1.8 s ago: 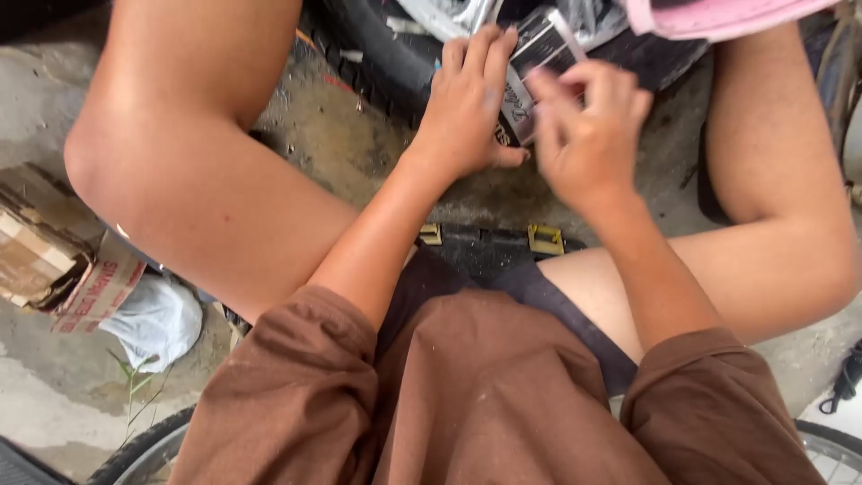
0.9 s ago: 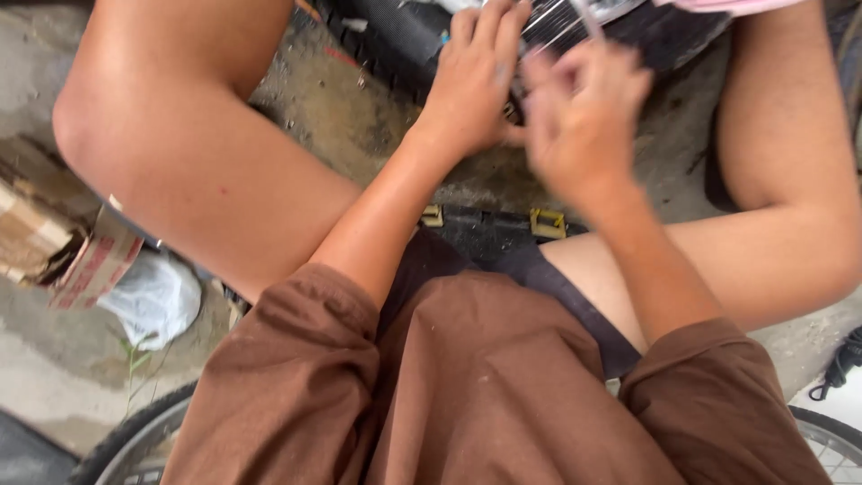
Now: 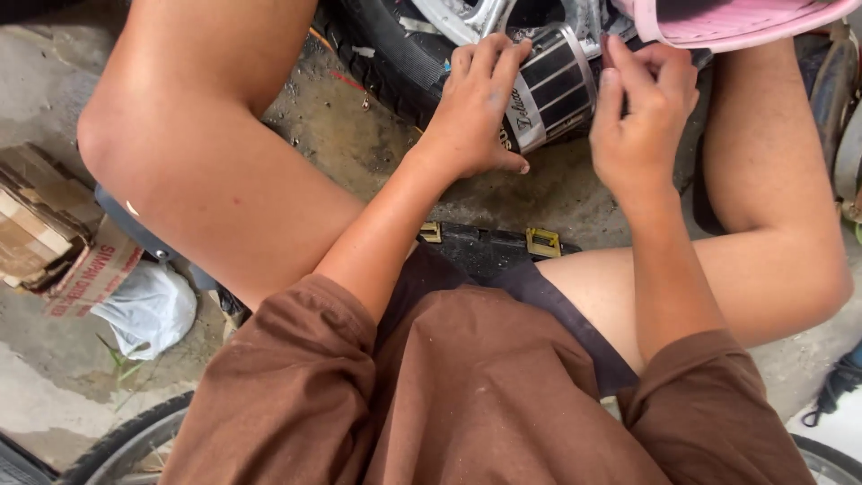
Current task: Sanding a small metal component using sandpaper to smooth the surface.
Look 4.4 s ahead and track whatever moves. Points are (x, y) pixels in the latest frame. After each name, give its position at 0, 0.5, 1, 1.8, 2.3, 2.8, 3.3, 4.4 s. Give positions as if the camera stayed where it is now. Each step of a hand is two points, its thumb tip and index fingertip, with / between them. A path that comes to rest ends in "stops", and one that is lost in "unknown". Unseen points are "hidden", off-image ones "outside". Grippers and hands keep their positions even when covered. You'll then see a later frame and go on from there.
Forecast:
chrome and black Suzuki Deluxe cover: (547, 89) (542, 106) (539, 113) (535, 115) (530, 109) (524, 117) (520, 111) (529, 119)
folded reddish-brown sandpaper: (609, 57) (564, 89) (571, 99) (581, 115) (561, 123) (559, 126) (553, 120) (582, 101)
left hand: (517, 167)/(527, 44) (507, 152)/(528, 62) (506, 152)/(523, 62) (514, 154)/(532, 73) (512, 143)/(530, 81) (520, 144)/(522, 98) (516, 137)/(514, 98) (513, 145)/(506, 101)
right hand: (607, 76)/(608, 40) (554, 126)/(562, 88) (572, 109)/(580, 75) (559, 117)/(563, 78) (533, 133)/(537, 95) (531, 136)/(533, 98) (522, 128)/(529, 91) (556, 112)/(567, 75)

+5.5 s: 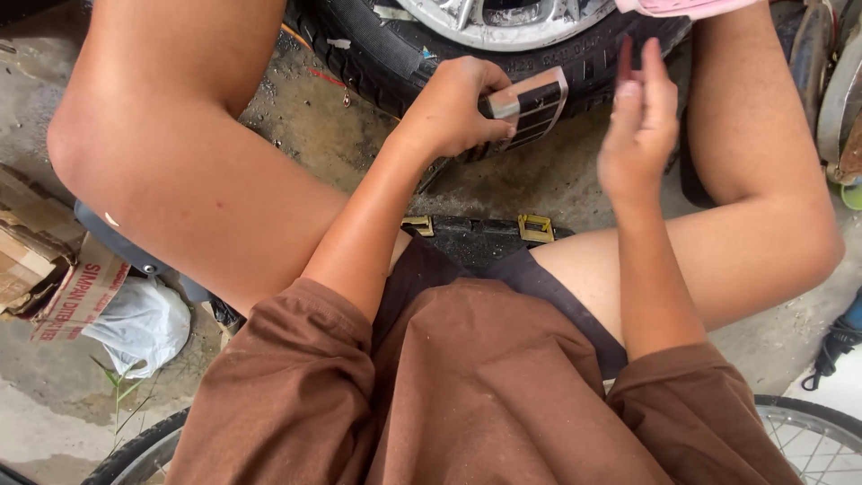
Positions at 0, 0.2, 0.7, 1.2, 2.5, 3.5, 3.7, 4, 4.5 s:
chrome and black Suzuki Deluxe cover: (523, 110) (545, 133) (581, 173) (584, 178) (531, 125) (538, 147) (538, 136) (538, 152) (539, 156)
folded reddish-brown sandpaper: (626, 62) (654, 75) (723, 127) (732, 130) (588, 100) (622, 54) (589, 69) (592, 76) (584, 78)
left hand: (501, 133)/(502, 101) (530, 106)/(541, 86) (550, 135)/(581, 107) (547, 155)/(583, 114) (524, 53)/(539, 85) (538, 66)/(532, 116) (544, 75)/(534, 119) (545, 73)/(536, 118) (545, 80)/(569, 86)
right hand: (629, 90)/(649, 46) (700, 80)/(661, 32) (775, 122)/(720, 73) (771, 121)/(727, 83) (559, 120)/(582, 73) (632, 69)/(617, 26) (502, 142)/(601, 30) (558, 95)/(596, 43) (590, 90)/(591, 55)

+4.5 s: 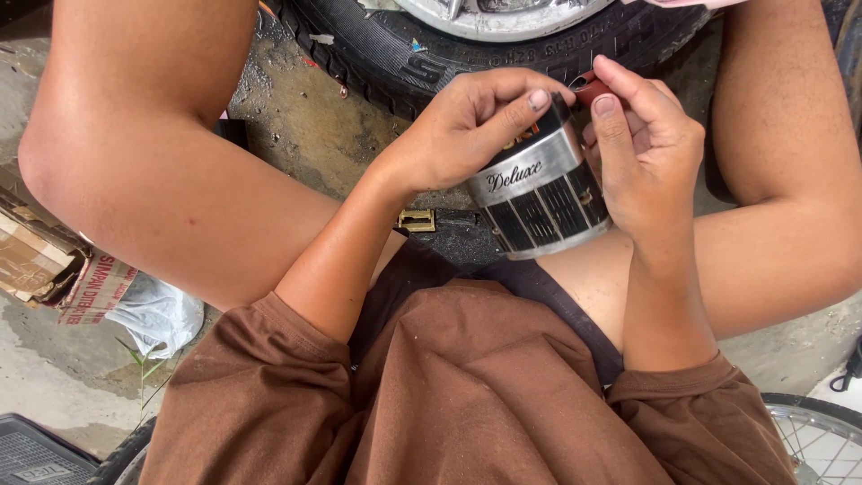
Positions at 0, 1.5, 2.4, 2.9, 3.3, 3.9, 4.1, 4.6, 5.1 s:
chrome and black Suzuki Deluxe cover: (536, 182) (521, 123) (521, 121) (518, 124) (517, 124) (524, 119) (522, 119) (518, 117) (524, 121)
folded reddish-brown sandpaper: (591, 92) (555, 101) (549, 78) (549, 82) (547, 85) (562, 72) (563, 73) (549, 73) (562, 82)
left hand: (541, 103)/(571, 105) (523, 62)/(528, 36) (522, 49)/(528, 39) (522, 57)/(535, 41) (518, 54)/(533, 40) (520, 54)/(537, 38) (517, 54)/(535, 41) (522, 46)/(534, 29) (517, 58)/(528, 44)
right hand: (597, 105)/(599, 65) (545, 120)/(560, 76) (553, 88)/(556, 62) (537, 109)/(543, 83) (538, 117)/(540, 91) (556, 97)/(555, 74) (557, 95)/(556, 78) (540, 107)/(536, 98) (567, 99)/(566, 77)

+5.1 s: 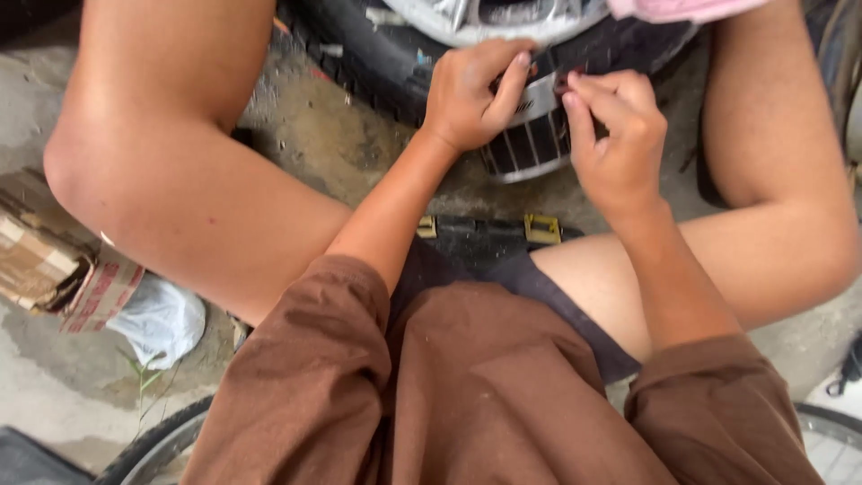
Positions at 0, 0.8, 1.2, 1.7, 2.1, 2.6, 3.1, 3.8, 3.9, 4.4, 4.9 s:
chrome and black Suzuki Deluxe cover: (528, 121) (531, 119) (550, 119) (580, 89) (553, 113) (550, 136) (554, 77) (548, 81) (549, 86) (548, 92) (554, 91)
folded reddish-brown sandpaper: (566, 84) (578, 87) (655, 92) (658, 74) (664, 72) (632, 78) (611, 64) (580, 71) (584, 62) (587, 70) (583, 87)
left hand: (521, 60)/(532, 46) (519, 62)/(531, 46) (523, 57)/(525, 68) (555, 99)/(523, 67) (543, 137)/(535, 106) (539, 149)/(545, 98) (573, 100)/(544, 54) (559, 115)/(544, 41) (566, 118)/(549, 50) (556, 123)/(543, 57) (552, 119)/(544, 62)
right hand: (570, 99)/(569, 78) (585, 103)/(582, 85) (706, 76)/(675, 66) (696, 69)/(666, 64) (690, 70)/(695, 52) (651, 84)/(673, 78) (608, 71)/(654, 17) (585, 67)/(593, 34) (590, 54)/(595, 28) (590, 60)/(597, 39) (588, 85)/(595, 58)

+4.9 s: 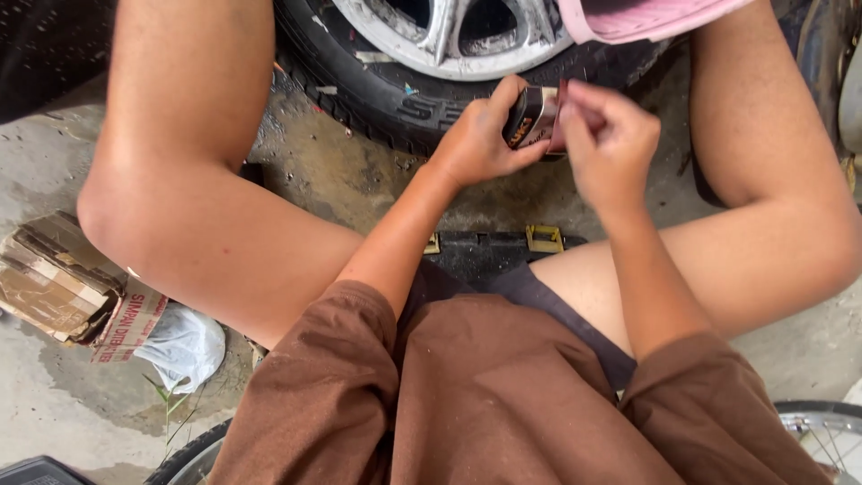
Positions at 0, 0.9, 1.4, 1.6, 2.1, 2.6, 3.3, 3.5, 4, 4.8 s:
chrome and black Suzuki Deluxe cover: (539, 119) (538, 123) (537, 115) (540, 120) (540, 125) (541, 120) (556, 128) (552, 126) (532, 119) (536, 123)
folded reddish-brown sandpaper: (564, 113) (568, 101) (574, 117) (579, 105) (579, 107) (571, 113) (631, 104) (613, 101) (561, 92) (558, 89)
right hand: (568, 111)/(571, 87) (571, 102)/(575, 76) (570, 121)/(571, 95) (575, 102)/(576, 79) (573, 105)/(575, 83) (571, 107)/(571, 89) (636, 107)/(658, 66) (607, 115)/(621, 90) (567, 124)/(559, 101) (571, 116)/(560, 92)

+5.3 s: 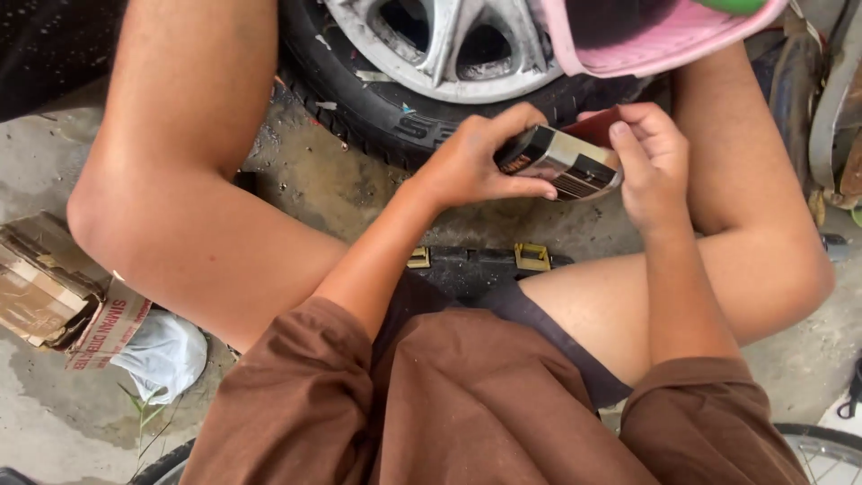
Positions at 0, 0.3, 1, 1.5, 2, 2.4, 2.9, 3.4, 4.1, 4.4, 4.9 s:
chrome and black Suzuki Deluxe cover: (560, 162) (546, 141) (490, 120) (482, 126) (481, 114) (495, 99) (539, 98) (535, 109) (529, 123) (528, 135) (535, 134)
folded reddish-brown sandpaper: (595, 127) (592, 125) (610, 113) (612, 39) outside (592, 64) (543, 117) (535, 135) (534, 147) (560, 129) (560, 124)
left hand: (559, 196)/(551, 130) (537, 142)/(547, 75) (433, 130)/(505, 84) (443, 147)/(480, 101) (455, 127)/(472, 93) (473, 113)/(493, 71) (512, 94)/(542, 62) (512, 97)/(514, 104) (507, 107)/(509, 111) (503, 118)/(508, 122) (516, 131)/(514, 101)
right hand: (617, 122)/(605, 116) (596, 136)/(592, 128) (645, 97)/(621, 93) outside outside (600, 88)/(600, 62) (541, 149)/(529, 121) (545, 161)/(523, 143) (539, 170)/(519, 161) (557, 150)/(540, 139) (562, 145)/(551, 129)

